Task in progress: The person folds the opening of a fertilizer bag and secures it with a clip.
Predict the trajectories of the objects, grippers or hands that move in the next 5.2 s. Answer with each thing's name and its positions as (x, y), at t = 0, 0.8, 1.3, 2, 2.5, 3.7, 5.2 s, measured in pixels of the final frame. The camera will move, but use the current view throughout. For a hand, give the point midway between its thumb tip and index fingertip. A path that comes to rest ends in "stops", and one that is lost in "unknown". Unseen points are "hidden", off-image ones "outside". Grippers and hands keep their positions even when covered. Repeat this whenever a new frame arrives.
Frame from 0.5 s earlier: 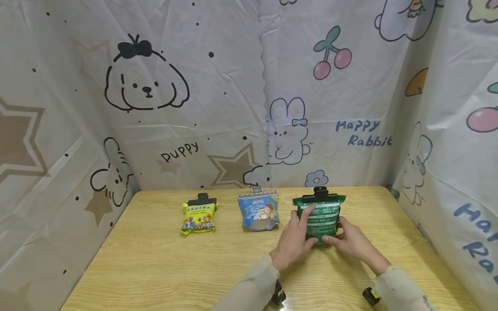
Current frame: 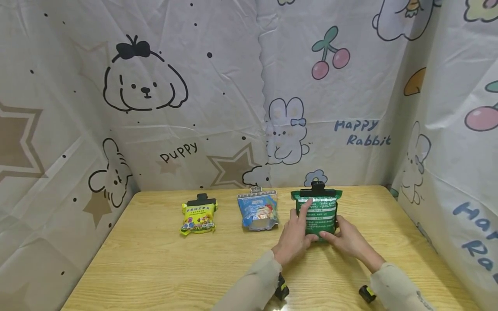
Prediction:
green fertilizer bag with black clip: (317, 213) (316, 210) (316, 207) stops
left hand: (308, 215) (306, 208) (306, 205) (305, 201) (303, 201) stops
right hand: (316, 222) (317, 219) (316, 216) stops

